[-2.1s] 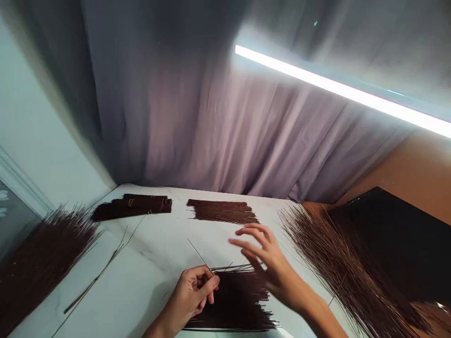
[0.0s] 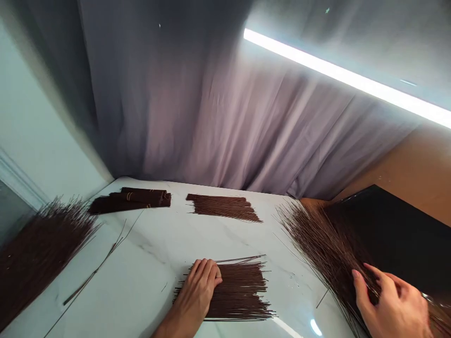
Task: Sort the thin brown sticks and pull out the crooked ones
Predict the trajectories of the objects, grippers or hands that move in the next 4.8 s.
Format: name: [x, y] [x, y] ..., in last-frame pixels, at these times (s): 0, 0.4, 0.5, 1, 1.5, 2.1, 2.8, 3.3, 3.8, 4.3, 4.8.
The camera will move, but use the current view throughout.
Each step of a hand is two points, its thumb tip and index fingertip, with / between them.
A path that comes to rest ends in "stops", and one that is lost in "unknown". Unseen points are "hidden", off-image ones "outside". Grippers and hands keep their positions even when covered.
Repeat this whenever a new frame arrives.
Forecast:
thin brown stick: hidden hidden [231, 259] [215, 248] [213, 250] [210, 247] [221, 256] [221, 258] [217, 256] [221, 258] [222, 258]
left hand: [214, 274]/[220, 284] [211, 267]/[218, 271] [213, 266]/[218, 272] [212, 256]/[214, 266] [211, 254]/[213, 266] [208, 250]/[213, 264] [216, 260]/[216, 280] [216, 260]/[216, 278] [214, 259]/[213, 278] [217, 263]/[213, 282] [218, 262]/[213, 282]
right hand: [354, 275]/[355, 267] [242, 216]/[241, 214] [240, 212]/[238, 214] [255, 227]/[250, 227] [236, 269]/[227, 262] [232, 273]/[224, 274] [233, 268]/[229, 275] [235, 276]/[231, 282] [237, 275]/[231, 280] [257, 236]/[254, 248] [254, 234]/[253, 245]

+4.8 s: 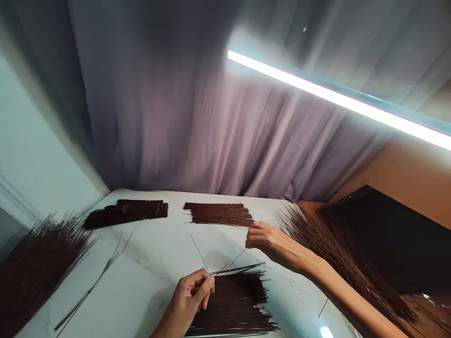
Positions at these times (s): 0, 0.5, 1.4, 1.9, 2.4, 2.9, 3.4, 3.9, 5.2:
thin brown stick: [220, 269] [218, 274] [220, 255] [225, 270] [231, 267] [225, 264] [294, 260] hidden hidden
thin brown stick: [204, 263] [209, 267] [232, 256] [232, 272] [238, 271] [233, 264] hidden hidden hidden
left hand: [216, 274]/[212, 295] [217, 274]/[212, 293] [213, 270]/[214, 279] [221, 280]/[219, 291] [225, 290]/[228, 298] [222, 290]/[223, 297] [213, 288]/[220, 287] [210, 283]/[217, 290] [211, 273]/[216, 282]
right hand: [251, 243]/[251, 254] [210, 248]/[207, 246] [268, 235]/[262, 229] [244, 250]/[241, 260] [255, 260]/[243, 263] [218, 319]/[219, 307] [309, 270]/[309, 263] [312, 260]/[309, 250] [234, 280]/[229, 283]

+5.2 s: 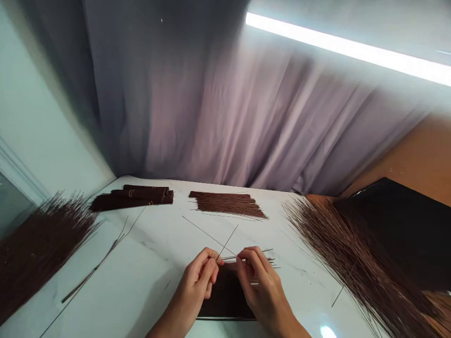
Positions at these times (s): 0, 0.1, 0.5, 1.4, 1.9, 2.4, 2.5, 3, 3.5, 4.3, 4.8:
thin brown stick: [225, 246] [225, 245] [221, 244] [220, 243] [224, 248] [232, 257] hidden hidden hidden [232, 252] [232, 261]
thin brown stick: [210, 237] [207, 240] [199, 239] [201, 238] [202, 242] [209, 244] [213, 246] [214, 249] [211, 241] [206, 243] [207, 247]
left hand: [219, 254]/[223, 265] [219, 252]/[222, 261] [217, 252]/[217, 265] [218, 250]/[217, 264] [221, 256]/[221, 272] [225, 260]/[224, 281] [229, 270]/[227, 292] [231, 271]/[228, 293] [223, 261]/[221, 281] [229, 259]/[229, 269] [226, 264]/[227, 278]
right hand: [242, 265]/[237, 266] [239, 266]/[234, 268] [234, 271]/[228, 272] [234, 273]/[228, 280] [235, 264]/[233, 275] [245, 281]/[237, 289] [241, 266]/[238, 276] [253, 275]/[256, 287] [262, 282]/[260, 298] [258, 248]/[252, 251] [245, 273]/[243, 281]

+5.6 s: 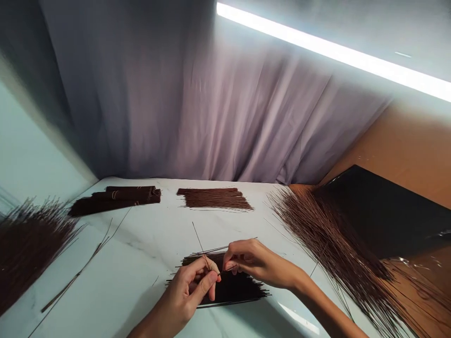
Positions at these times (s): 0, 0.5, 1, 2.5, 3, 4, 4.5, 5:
thin brown stick: hidden hidden hidden [213, 243] [203, 248] [202, 245] hidden hidden
thin brown stick: [202, 247] [202, 248] [193, 240] [205, 237] [202, 233] [197, 237] hidden hidden
left hand: [217, 268]/[215, 286] [219, 266]/[216, 280] [211, 252]/[210, 262] [205, 246]/[201, 257] [203, 248]/[205, 261] [204, 247]/[208, 258] [204, 248]/[208, 253] [210, 260]/[213, 268]
right hand: [228, 264]/[226, 271] [241, 266]/[240, 278] [241, 239]/[240, 245] [219, 224]/[213, 217] [202, 280]/[199, 293] [207, 287]/[210, 303] unknown

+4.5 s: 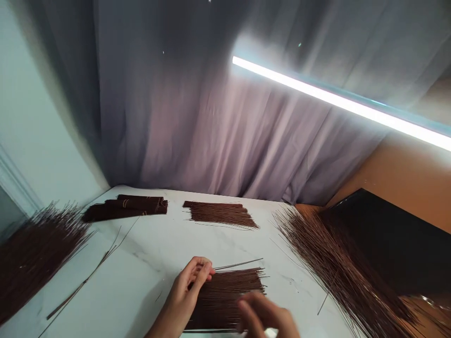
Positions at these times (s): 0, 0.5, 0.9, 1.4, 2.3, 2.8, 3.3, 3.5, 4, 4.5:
thin brown stick: hidden hidden hidden hidden [224, 261] [209, 249] [212, 251] [211, 252] [212, 256] [213, 257]
thin brown stick: hidden hidden hidden hidden hidden [222, 245] [203, 254] [203, 253] [200, 255] [199, 254]
left hand: [211, 263]/[214, 270] [215, 279]/[218, 287] [215, 280]/[220, 287] [208, 279]/[220, 276] [216, 270]/[218, 279] [209, 260]/[218, 266] [209, 262]/[216, 268] [208, 261]/[214, 275] [212, 261]/[213, 277] [211, 261]/[213, 280]

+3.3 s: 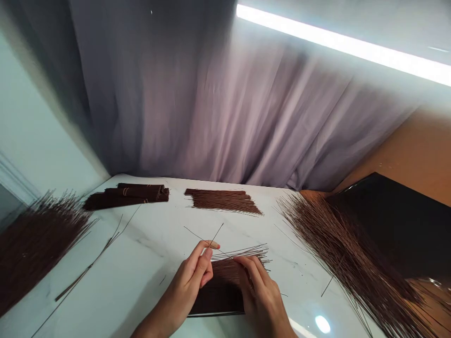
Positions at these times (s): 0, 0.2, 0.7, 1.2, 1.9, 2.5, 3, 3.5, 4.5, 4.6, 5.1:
thin brown stick: [214, 238] [213, 239] [214, 242] [215, 244] [217, 245] [218, 244] [220, 247] hidden hidden hidden hidden
thin brown stick: [204, 240] [205, 240] [201, 241] [200, 241] [203, 242] [202, 243] [203, 243] [217, 251] [215, 250] [214, 253] [205, 253]
left hand: [211, 249]/[219, 254] [210, 247]/[216, 261] [214, 248]/[216, 263] [213, 248]/[215, 266] [216, 249]/[214, 269] [216, 250]/[218, 269] [217, 253]/[219, 273] [231, 267]/[224, 294] [233, 271]/[223, 298] [230, 268]/[223, 296] [228, 263]/[221, 277]
right hand: [243, 272]/[233, 261] [243, 272]/[232, 261] [238, 273]/[229, 263] [235, 274]/[227, 269] [236, 276]/[228, 270] [238, 276]/[230, 274] [236, 278]/[229, 278] [254, 289]/[243, 295] [248, 286]/[245, 298] [247, 291]/[246, 302] [248, 276]/[248, 288]

